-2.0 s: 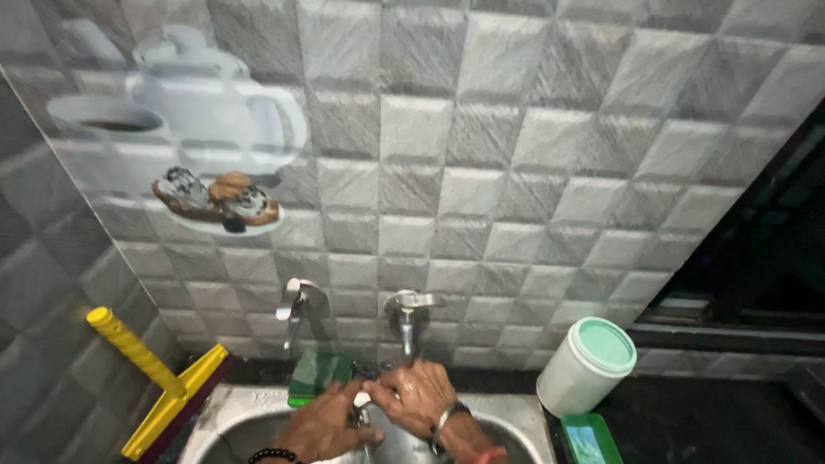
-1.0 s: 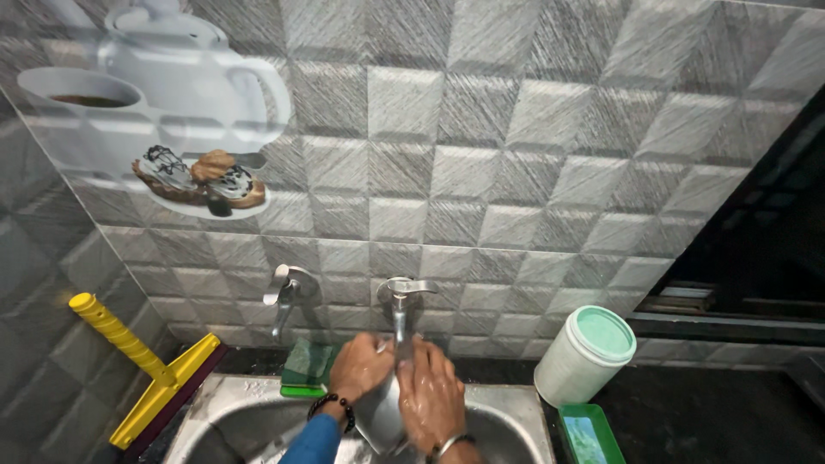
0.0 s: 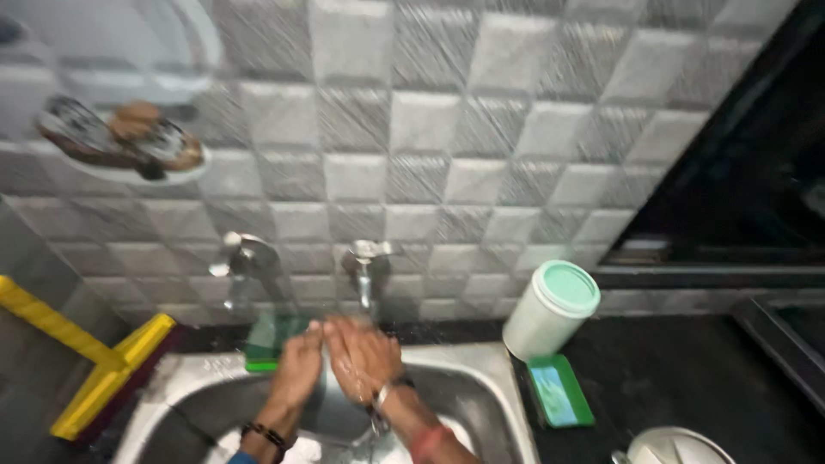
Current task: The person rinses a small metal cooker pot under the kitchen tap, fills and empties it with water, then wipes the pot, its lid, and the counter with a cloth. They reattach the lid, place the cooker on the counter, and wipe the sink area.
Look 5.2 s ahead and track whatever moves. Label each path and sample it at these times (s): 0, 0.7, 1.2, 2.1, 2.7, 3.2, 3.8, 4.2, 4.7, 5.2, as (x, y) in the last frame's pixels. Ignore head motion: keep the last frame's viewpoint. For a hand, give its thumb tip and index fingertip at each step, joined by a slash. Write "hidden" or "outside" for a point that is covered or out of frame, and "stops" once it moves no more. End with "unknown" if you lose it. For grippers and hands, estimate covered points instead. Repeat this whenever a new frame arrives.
small metal cooker pot: (333, 400) (334, 389) (340, 400) (367, 404) (373, 354) (342, 347) (346, 356) (362, 387) outside (315, 459)
left hand: (319, 321)/(335, 346) (322, 316)/(334, 323) (334, 318)/(336, 343) (365, 332)/(348, 334) (325, 312)/(329, 334) (317, 351)/(307, 349) (297, 339)/(299, 361) (280, 353)/(285, 374) (249, 395)/(277, 419) (297, 396)/(267, 414)
right hand: (337, 330)/(342, 321) (338, 318)/(334, 332) (350, 332)/(345, 321) (371, 350)/(376, 367) (358, 333)/(373, 336) (334, 411)/(327, 386) (363, 434)/(351, 400) (372, 449)/(355, 411) outside (388, 413)/(352, 418)

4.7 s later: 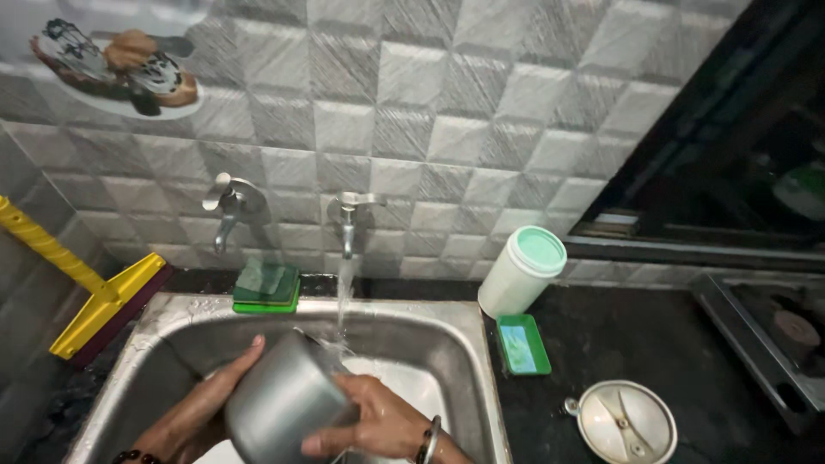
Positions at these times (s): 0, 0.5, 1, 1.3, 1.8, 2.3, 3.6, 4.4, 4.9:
small metal cooker pot: (289, 400) (313, 403) (321, 369) (302, 380) (365, 359) (394, 341) (399, 353) (357, 318) (353, 304)
left hand: (258, 337)/(280, 365) (302, 342)/(271, 361) (274, 332)/(279, 345) (273, 344)/(248, 369) (378, 319)/(369, 311) (378, 289)/(374, 288) (338, 289)/(328, 291) (320, 304)/(298, 315) (320, 309)/(301, 323)
right hand: (321, 453)/(310, 403) (380, 369)/(347, 373) (372, 322)/(361, 326) (350, 270)/(341, 280) (349, 293)/(349, 326) (418, 288)/(422, 321) (414, 333)/(440, 343) (368, 306)/(405, 272) (377, 299)/(392, 305)

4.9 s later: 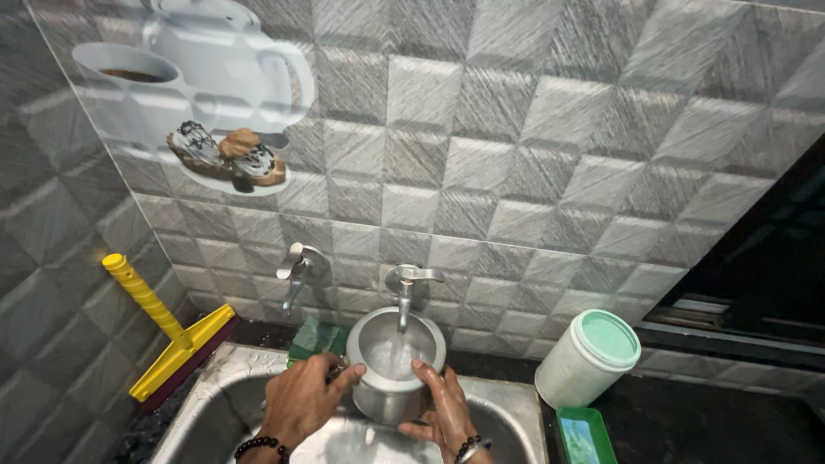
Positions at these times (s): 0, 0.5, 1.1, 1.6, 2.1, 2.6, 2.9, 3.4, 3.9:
small metal cooker pot: (394, 363) (394, 366) (396, 365) (393, 372) (380, 383) outside outside (341, 456) outside
left hand: (362, 369)/(341, 379) (373, 386)/(343, 359) (374, 383)/(346, 374) (381, 402)/(355, 381) (361, 417)/(334, 407) outside outside outside outside
right hand: (419, 361)/(432, 365) (417, 352)/(453, 329) (422, 347)/(445, 318) (449, 334)/(453, 278) (388, 456)/(392, 395) outside outside outside outside/(382, 461)

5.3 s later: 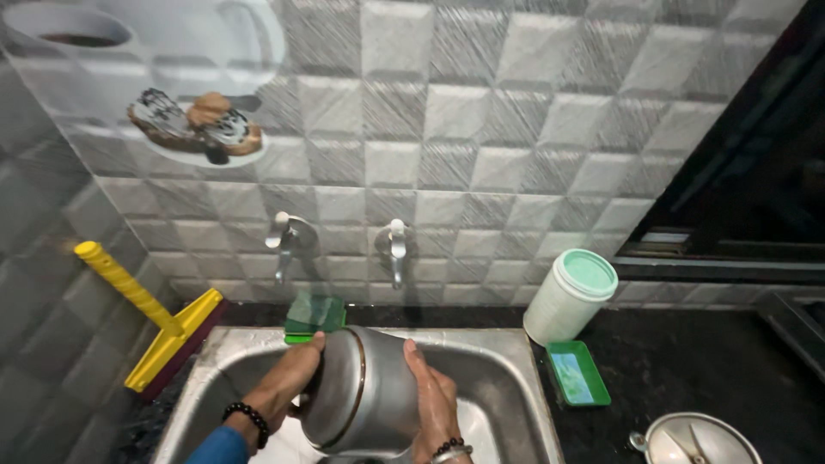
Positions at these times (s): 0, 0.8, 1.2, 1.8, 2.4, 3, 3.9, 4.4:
small metal cooker pot: (363, 392) (352, 396) (345, 403) (350, 398) (358, 356) (336, 343) (358, 350) (393, 332)
left hand: (320, 328)/(330, 350) (321, 384)/(321, 364) (309, 395)/(310, 386) (321, 372)/(337, 353) (365, 289)/(357, 245) (402, 233)/(387, 230) (392, 340)/(357, 332) (365, 301)/(346, 289)
right hand: (413, 343)/(400, 359) (334, 447)/(338, 441) (403, 355)/(401, 340) (409, 363)/(407, 308) (422, 358)/(424, 349) (383, 327)/(387, 316) (386, 298)/(407, 330) (436, 321)/(460, 343)

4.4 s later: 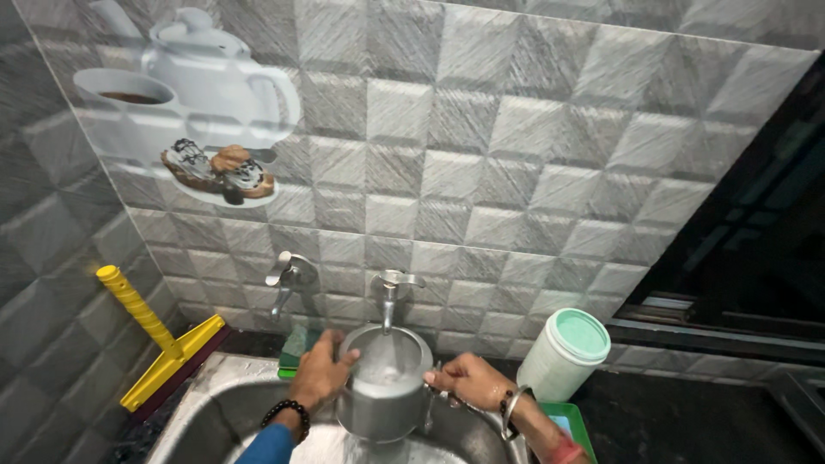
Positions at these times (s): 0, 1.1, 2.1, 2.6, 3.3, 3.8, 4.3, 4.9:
small metal cooker pot: (383, 383) (389, 399) (396, 422) (405, 430) (421, 424) (430, 390) (437, 399) (429, 387)
left hand: (358, 348)/(341, 335) (410, 276)/(374, 281) (418, 274)/(385, 286) (359, 446)/(354, 442) (370, 347)/(363, 344) (421, 269)/(386, 266) (406, 277)/(365, 248) (361, 370)/(367, 391)
right hand: (426, 375)/(448, 399) (455, 409)/(427, 453) outside outside outside (431, 447)/outside (438, 455)/outside outside

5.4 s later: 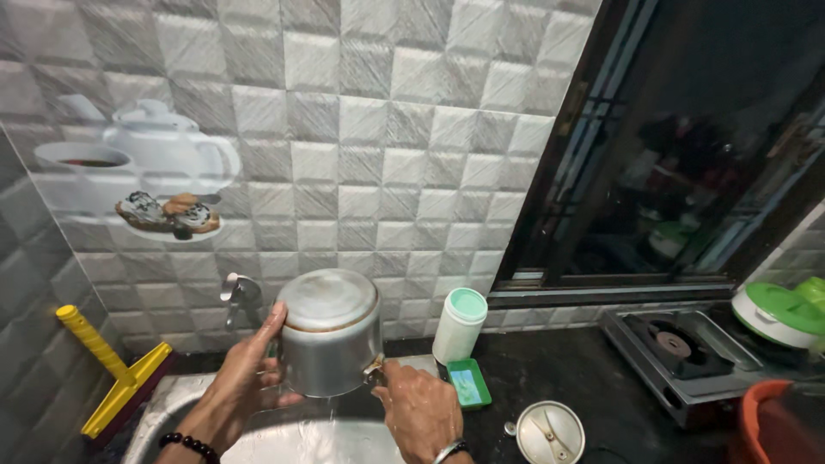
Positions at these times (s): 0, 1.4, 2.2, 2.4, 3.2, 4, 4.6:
small metal cooker pot: (330, 333) (327, 290) (337, 296) (356, 329) (605, 339) (602, 389) (583, 389)
left hand: (279, 305)/(279, 330) (296, 289)/(280, 285) (310, 296)/(289, 291) (333, 307)/(319, 326) (558, 310)/(538, 312) (583, 367)/(564, 368) (558, 361)/(542, 362)
right hand: (376, 394)/(392, 378) (406, 357)/(403, 341) (412, 364)/(412, 356) (415, 390)/(417, 384) (616, 410)/(614, 405) (625, 437)/(623, 450) (608, 435)/(609, 448)

